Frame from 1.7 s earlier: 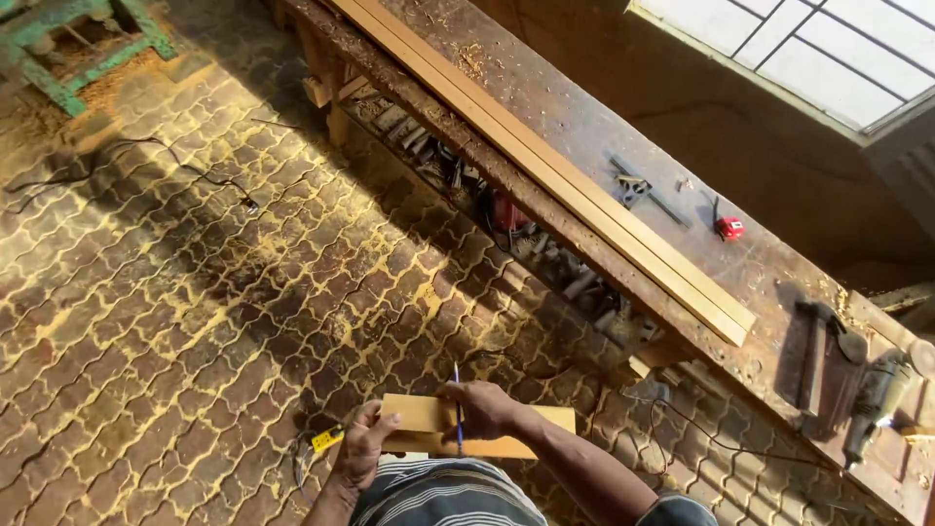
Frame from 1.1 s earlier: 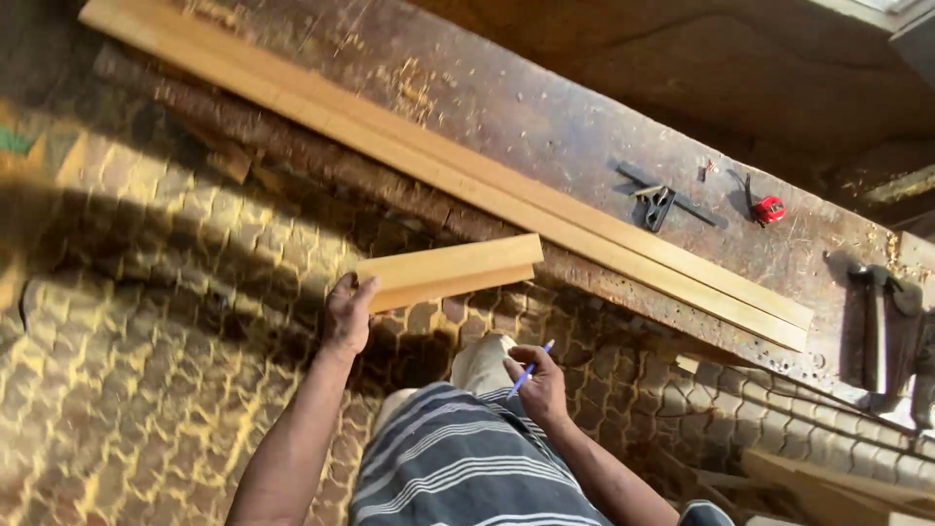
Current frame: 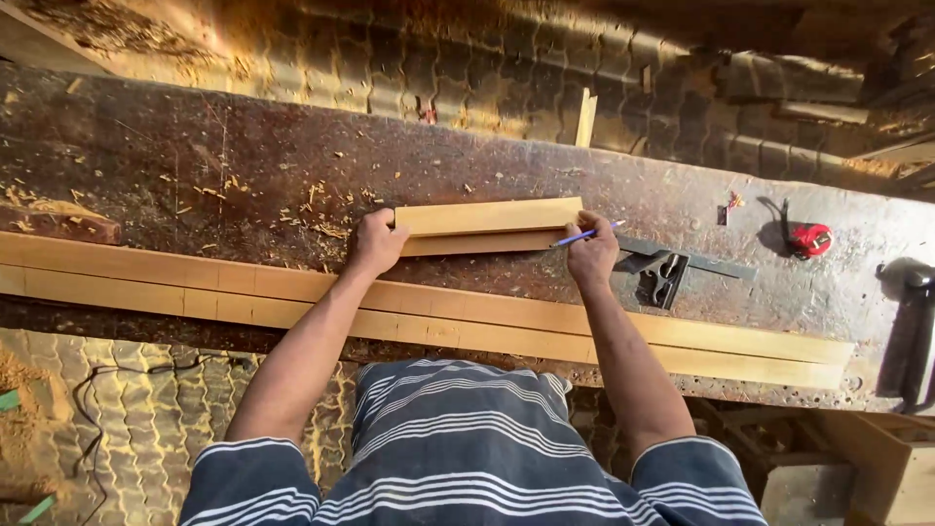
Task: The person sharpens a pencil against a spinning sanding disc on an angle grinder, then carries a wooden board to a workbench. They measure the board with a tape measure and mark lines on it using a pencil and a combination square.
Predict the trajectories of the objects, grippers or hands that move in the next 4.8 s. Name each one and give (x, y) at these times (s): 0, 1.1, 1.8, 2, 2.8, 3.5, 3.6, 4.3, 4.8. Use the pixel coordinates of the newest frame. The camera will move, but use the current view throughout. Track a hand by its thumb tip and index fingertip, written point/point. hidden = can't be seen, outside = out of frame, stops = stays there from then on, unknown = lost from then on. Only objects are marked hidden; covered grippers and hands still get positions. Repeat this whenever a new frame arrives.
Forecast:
pair of short wooden boards: (486, 226) (481, 215) (484, 237) (490, 239) (490, 241) (487, 240) (487, 240) (490, 239) (508, 232)
blue pencil: (586, 235) (583, 236) (583, 268) (587, 272) (586, 272) (575, 300) (573, 293) (545, 273) (544, 239)
left hand: (408, 225)/(402, 223) (394, 232)/(378, 206) (400, 241)/(391, 245) (404, 238)/(400, 238) (407, 247)/(414, 232) (414, 279)/(397, 271) (417, 270)/(403, 264) (429, 278)/(418, 252) (449, 257)/(455, 226)
right hand: (572, 223)/(583, 216) (569, 229)/(576, 212) (571, 261)/(577, 248) (574, 262)/(579, 250) (574, 263)/(581, 249) (562, 293)/(569, 285) (559, 287)/(567, 278) (524, 289)/(540, 255) (530, 273)/(536, 212)

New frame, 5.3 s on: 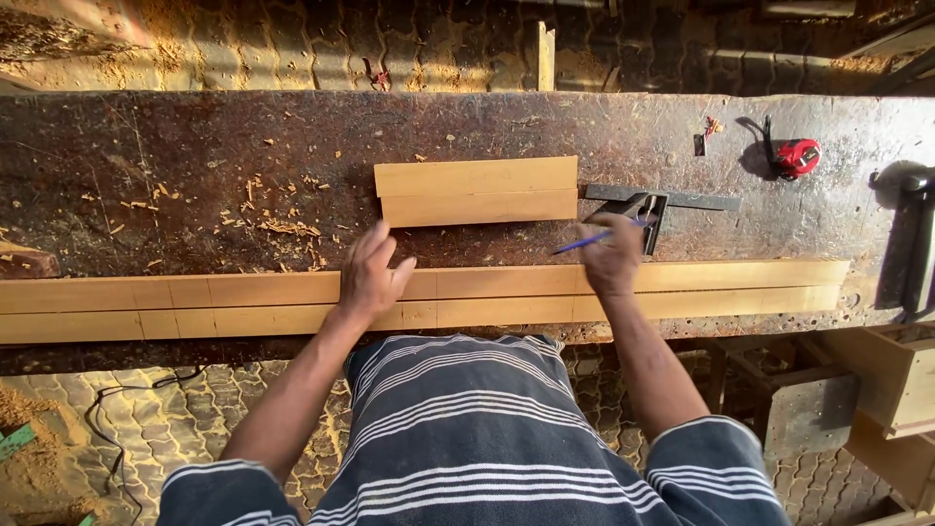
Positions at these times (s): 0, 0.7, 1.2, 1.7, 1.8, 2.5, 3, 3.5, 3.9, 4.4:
blue pencil: (596, 238) (663, 230) (637, 241) (589, 228) (587, 220) (583, 212) (596, 216) (648, 230) (778, 184) (803, 159)
left hand: (413, 263)/(394, 248) (438, 304)/(426, 280) (399, 225)/(389, 220) (404, 219)/(392, 197) (403, 219)/(392, 196) (390, 223)/(390, 192) (389, 223)/(381, 201) (429, 267)/(422, 252) (443, 299)/(433, 282) (446, 289)/(431, 266)
right hand: (575, 229)/(596, 217) (639, 237)/(673, 224) (618, 228)/(627, 238) (589, 222)/(581, 214) (580, 215)/(572, 207) (575, 207)/(569, 194) (587, 212)/(594, 194) (634, 220)/(645, 210) (764, 179)/(782, 173) (784, 165)/(812, 144)

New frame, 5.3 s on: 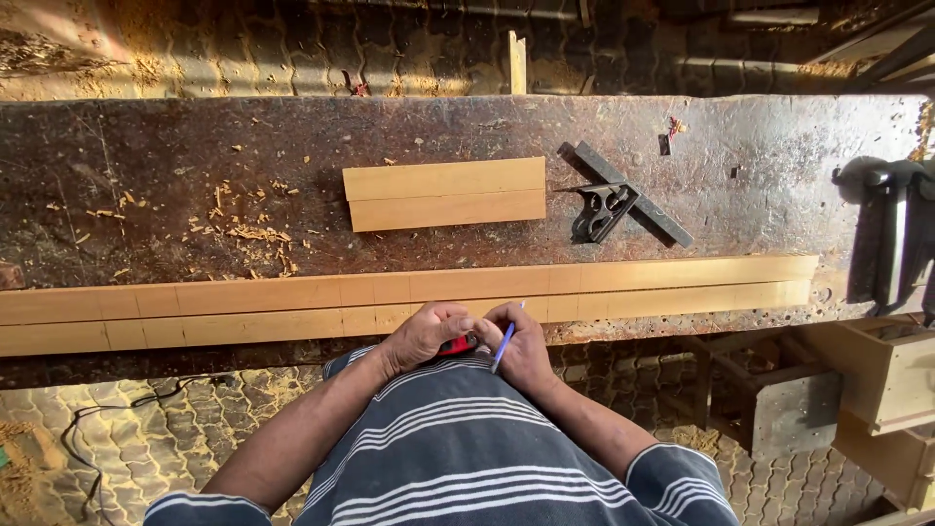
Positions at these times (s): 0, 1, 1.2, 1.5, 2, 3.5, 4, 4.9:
blue pencil: (505, 340) (473, 337) (456, 338) (458, 288) (438, 237) (403, 215) stops
red tape measure: (457, 343) (429, 332) (413, 349) (333, 333) (265, 236) (267, 215) stops
left hand: (472, 327)/(477, 337) (441, 355)/(426, 345) (435, 360)/(431, 344) (370, 321)/(365, 330) (314, 219)/(299, 237) (316, 200)/(286, 218) stops
right hand: (474, 332)/(484, 326) (450, 325)/(446, 318) (433, 336)/(433, 325) (427, 289)/(433, 276) (403, 226)/(388, 230) (384, 197)/(383, 192) stops

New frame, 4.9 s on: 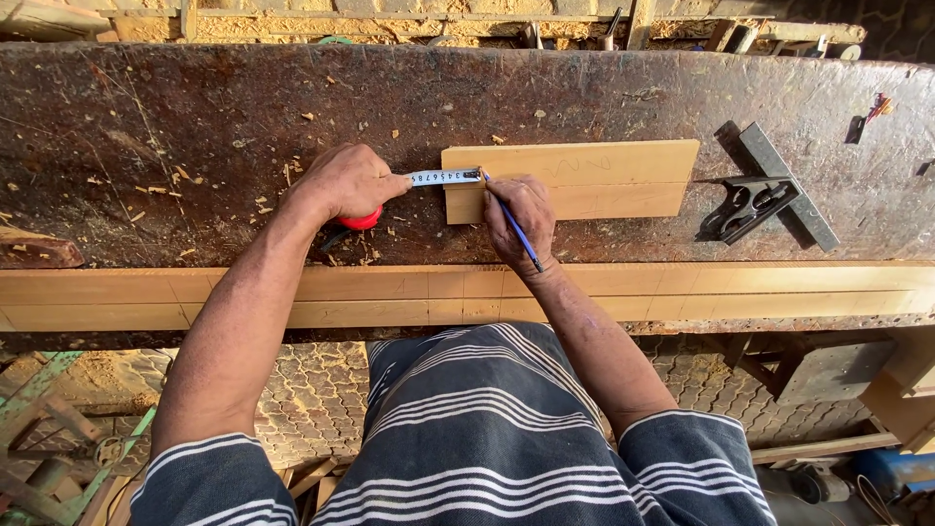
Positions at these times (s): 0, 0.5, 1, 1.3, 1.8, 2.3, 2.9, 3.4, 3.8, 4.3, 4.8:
blue pencil: (511, 222) (526, 228) (567, 255) (587, 239) (671, 235) (775, 207) (728, 178) (721, 179) (721, 180) (779, 187) (694, 202)
red tape measure: (359, 215) (356, 219) (382, 253) (435, 246) (480, 257) (530, 226) (523, 218) (526, 221) (527, 223) (541, 248) (496, 250)
left hand: (409, 185)/(370, 206) (405, 190)/(373, 211) (431, 226)/(401, 242) (486, 222)/(448, 241) (523, 233)/(485, 249) (574, 196)/(542, 215) (559, 187)/(526, 194) (556, 190)/(529, 202) (558, 191)/(530, 204) (573, 220)/(542, 239) (533, 222)/(498, 244)
right hand: (488, 192)/(490, 187) (504, 200)/(504, 197) (546, 224)/(547, 218) (567, 220)/(578, 204) (645, 220)/(665, 195) (765, 174)/(752, 159) (694, 172)/(691, 167) (689, 171)/(687, 169) (690, 172)/(689, 169) (752, 157)/(744, 152) (676, 182)/(688, 169)

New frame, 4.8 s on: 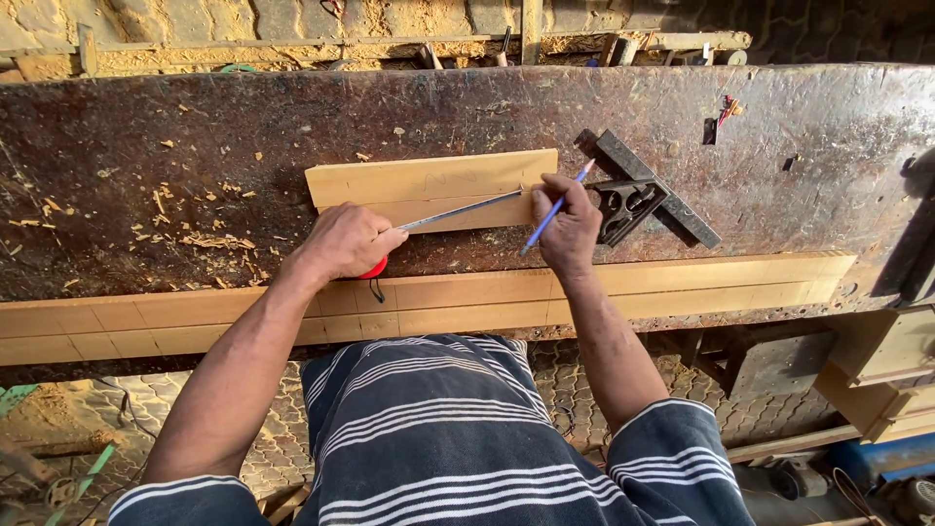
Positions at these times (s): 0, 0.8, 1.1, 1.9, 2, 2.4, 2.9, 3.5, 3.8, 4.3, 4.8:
blue pencil: (557, 207) (545, 190) (545, 190) (546, 191) (547, 191) (549, 191) (515, 206) (490, 191) (490, 191) (578, 180) (661, 189)
red tape measure: (370, 264) (326, 247) (324, 237) (327, 235) (327, 235) (323, 233) (323, 234) (326, 233) (325, 232) (316, 250) (223, 263)
left hand: (404, 235)/(373, 258) (362, 215)/(334, 235) (350, 206)/(323, 222) (349, 199)/(329, 221) (348, 199)/(328, 220) (349, 199)/(327, 222) (349, 201)/(329, 215) (348, 198)/(323, 217) (348, 199)/(325, 215) (352, 224)/(329, 250) (222, 221)/(208, 248)
right hand: (539, 190)/(548, 177) (526, 176)/(537, 170) (526, 176)/(536, 171) (527, 177)/(536, 169) (527, 177)/(536, 169) (526, 179)/(536, 169) (484, 191)/(469, 177) (458, 185)/(456, 185) (458, 186)/(456, 185) (540, 156)/(529, 152) (618, 199)/(664, 166)

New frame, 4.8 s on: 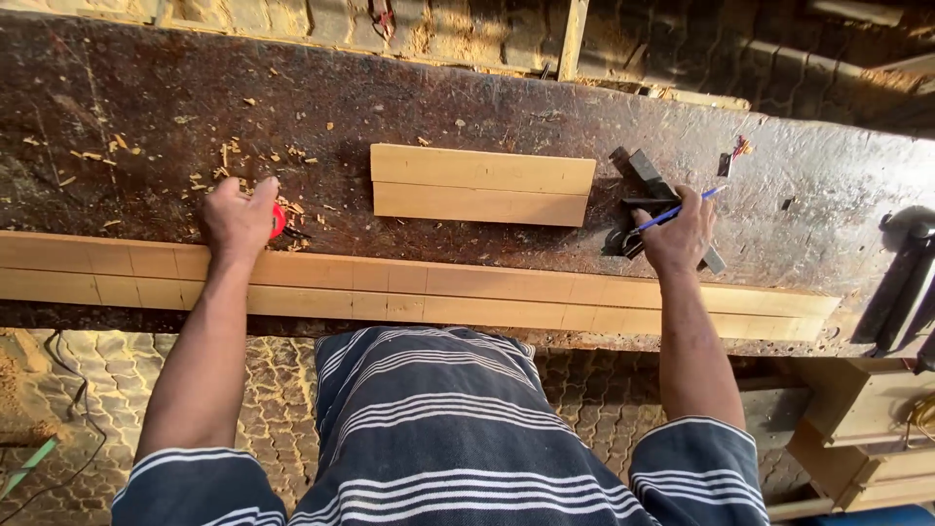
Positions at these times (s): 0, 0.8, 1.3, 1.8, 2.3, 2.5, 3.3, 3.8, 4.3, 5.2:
pair of short wooden boards: (482, 186) (482, 186) (491, 176) (485, 178) (488, 179) (487, 186) (518, 167) (529, 146) stops
blue pencil: (676, 210) (511, 297) (596, 226) (590, 226) (592, 226) (545, 236) (552, 175) (560, 160) (559, 165) (594, 177)
metal combination square: (665, 210) (488, 296) (337, 315) (364, 312) (371, 309) (371, 314) (484, 195) (504, 183) stops
left hand: (276, 183)/(258, 207) (504, 361)/(499, 335) (363, 345)/(363, 347) (384, 338)/(384, 342) (389, 333)/(387, 336) (387, 337)/(387, 341) (448, 213)/(445, 212) (464, 200)/(466, 197) stops
right hand: (637, 216)/(680, 191) (480, 312)/(496, 291) (579, 209)/(598, 189) (574, 210)/(590, 192) (574, 210)/(591, 192) (512, 243)/(539, 197) (528, 208)/(541, 143) (528, 190)/(550, 127) (526, 198)/(536, 142) (578, 170)/(579, 155)

